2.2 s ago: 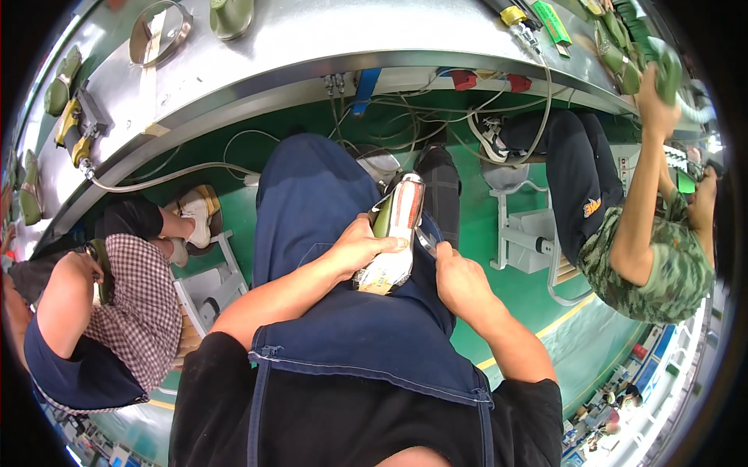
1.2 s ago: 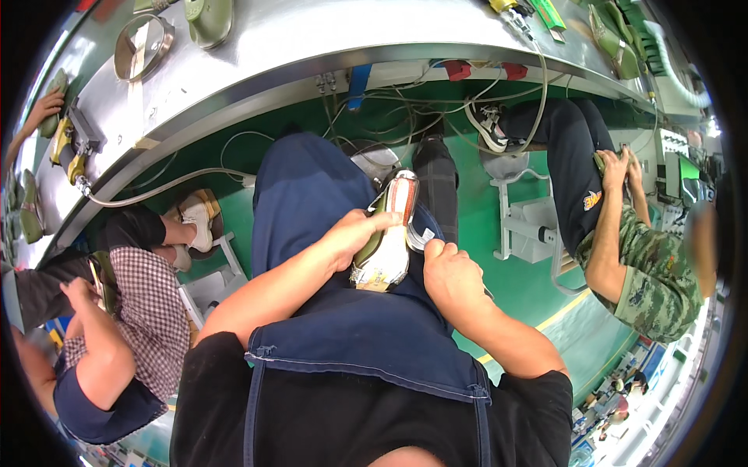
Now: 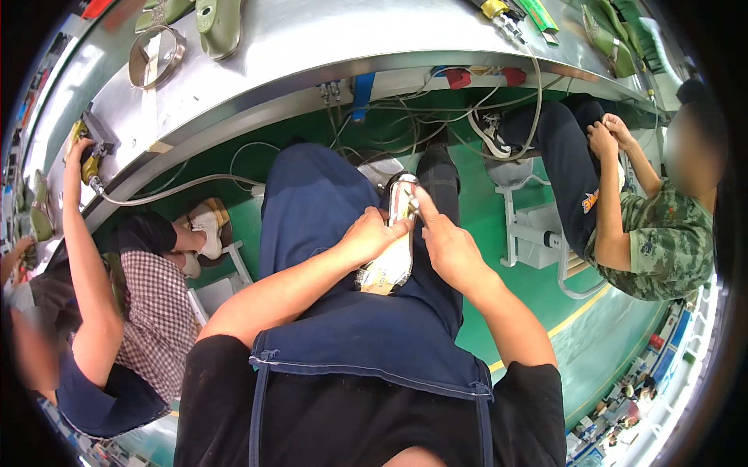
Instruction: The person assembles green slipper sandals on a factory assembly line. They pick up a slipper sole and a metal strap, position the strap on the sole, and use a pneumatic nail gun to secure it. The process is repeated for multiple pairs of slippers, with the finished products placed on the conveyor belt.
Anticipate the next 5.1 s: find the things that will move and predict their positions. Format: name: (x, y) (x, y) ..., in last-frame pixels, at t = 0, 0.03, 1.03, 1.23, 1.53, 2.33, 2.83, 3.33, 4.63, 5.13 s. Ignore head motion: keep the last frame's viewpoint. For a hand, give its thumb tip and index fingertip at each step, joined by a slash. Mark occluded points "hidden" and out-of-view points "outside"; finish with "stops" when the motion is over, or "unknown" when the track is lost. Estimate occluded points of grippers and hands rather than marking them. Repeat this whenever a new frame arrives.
yellow-handled lasting pliers: (421, 216) (420, 216) (416, 235) (414, 236) (411, 237) (413, 233) (411, 233) (418, 235) (520, 74) hidden
yellow and black pneumatic nail gun: (493, 7) (493, 7) (493, 7) (493, 7) (493, 7) (493, 7) (493, 7) (493, 7) (493, 7) outside
left hand: (411, 224)/(380, 221) (411, 225)/(380, 221) (401, 249)/(374, 211) (401, 251)/(374, 212) (401, 251)/(374, 212) (404, 162)/(424, 177) (406, 161)/(421, 184) (409, 166)/(425, 188) (401, 229)/(389, 218) (397, 232)/(381, 216)
right hand: (429, 236)/(420, 192) (429, 236)/(421, 193) (438, 248)/(438, 240) (437, 249)/(437, 243) (440, 245)/(438, 239) (440, 240)/(436, 234) (441, 240)/(434, 233) (445, 243)/(441, 238) (519, 107)/(519, 83) outside

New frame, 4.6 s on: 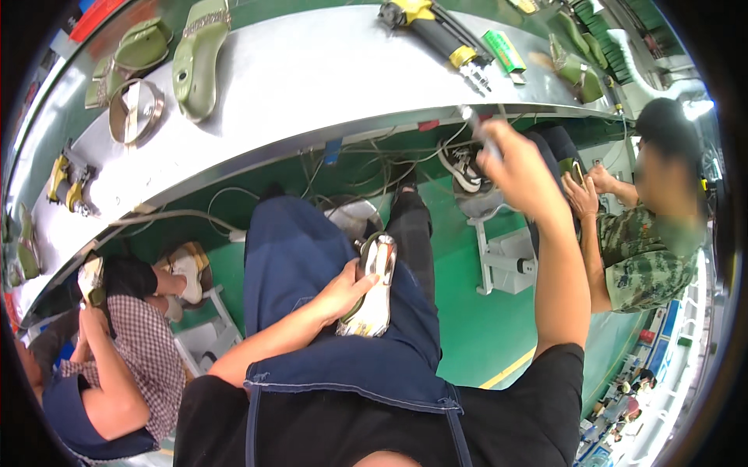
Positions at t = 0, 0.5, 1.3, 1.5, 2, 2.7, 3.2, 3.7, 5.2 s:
yellow-handled lasting pliers: (483, 135) hidden hidden hidden hidden hidden (361, 56) stops
yellow and black pneumatic nail gun: (435, 28) (418, 23) (430, 286) (429, 289) (421, 276) (459, 128) (418, 38) (442, 65) (442, 65)
left hand: (376, 275)/(365, 264) (372, 278)/(357, 263) (377, 275)/(361, 258) (378, 276)/(364, 258) (383, 281)/(368, 259) (386, 299)/(367, 261) (390, 288)/(384, 271) (388, 288)/(387, 272) (372, 291)/(362, 225)
right hand: (483, 158)/(483, 135) (428, 33)/(439, 21) (448, 315)/(441, 296) (447, 319)/(441, 300) (440, 306)/(436, 287) (464, 162)/(461, 128) (353, 64)/(366, 49) (406, 144)/(407, 123) (381, 336)/(396, 329)

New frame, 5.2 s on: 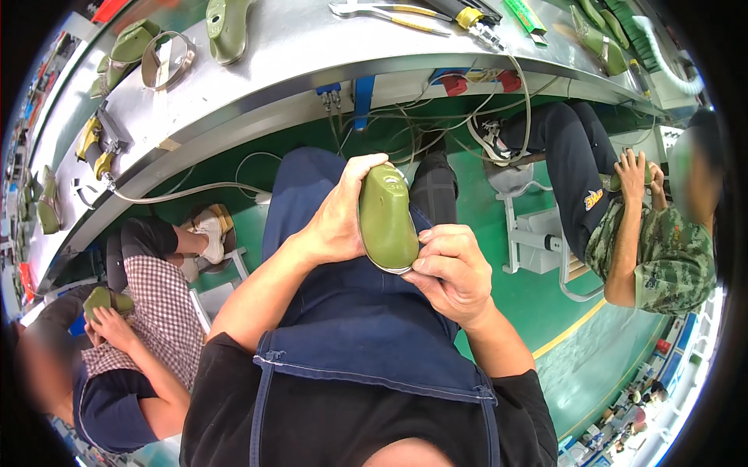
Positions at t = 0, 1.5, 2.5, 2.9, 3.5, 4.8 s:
green shoe last with strapped sandal: (387, 217) (400, 223) (382, 234) (383, 245) (391, 224) (299, 7)
green shoe last with strapped sandal: (229, 22) (229, 22) (229, 22) (229, 22) (229, 22) (209, 2)
left hand: (393, 234)/(384, 155) (400, 269)/(405, 193) (380, 274)/(381, 196) (400, 298)/(384, 199) (389, 282)/(379, 270) (267, 42)/(201, 13)
right hand: (400, 277)/(416, 264) (415, 251)/(432, 239) (370, 282)/(391, 199) (373, 271)/(391, 194) (388, 234)/(409, 167) (323, 40)/outside

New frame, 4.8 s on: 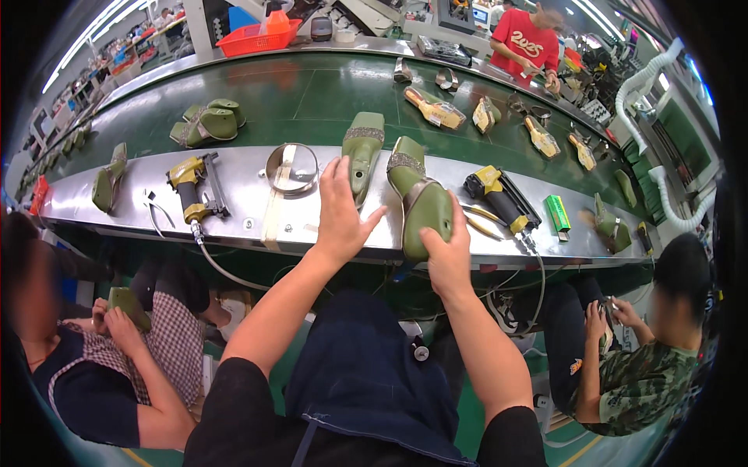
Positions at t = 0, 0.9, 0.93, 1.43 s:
green shoe last with strapped sandal: (420, 198) (421, 162) stops
green shoe last with strapped sandal: (361, 156) (371, 179) stops
metallic sandal strap loop: (292, 168) (291, 169) (288, 171) (353, 207)
left hand: (382, 209)/(349, 159) (292, 200)/(293, 187) (288, 198)/(291, 191) (321, 206)/(325, 210)
right hand: (426, 232)/(445, 194) (436, 213)/(454, 189) (435, 215)/(451, 191) (391, 241)/(372, 226)

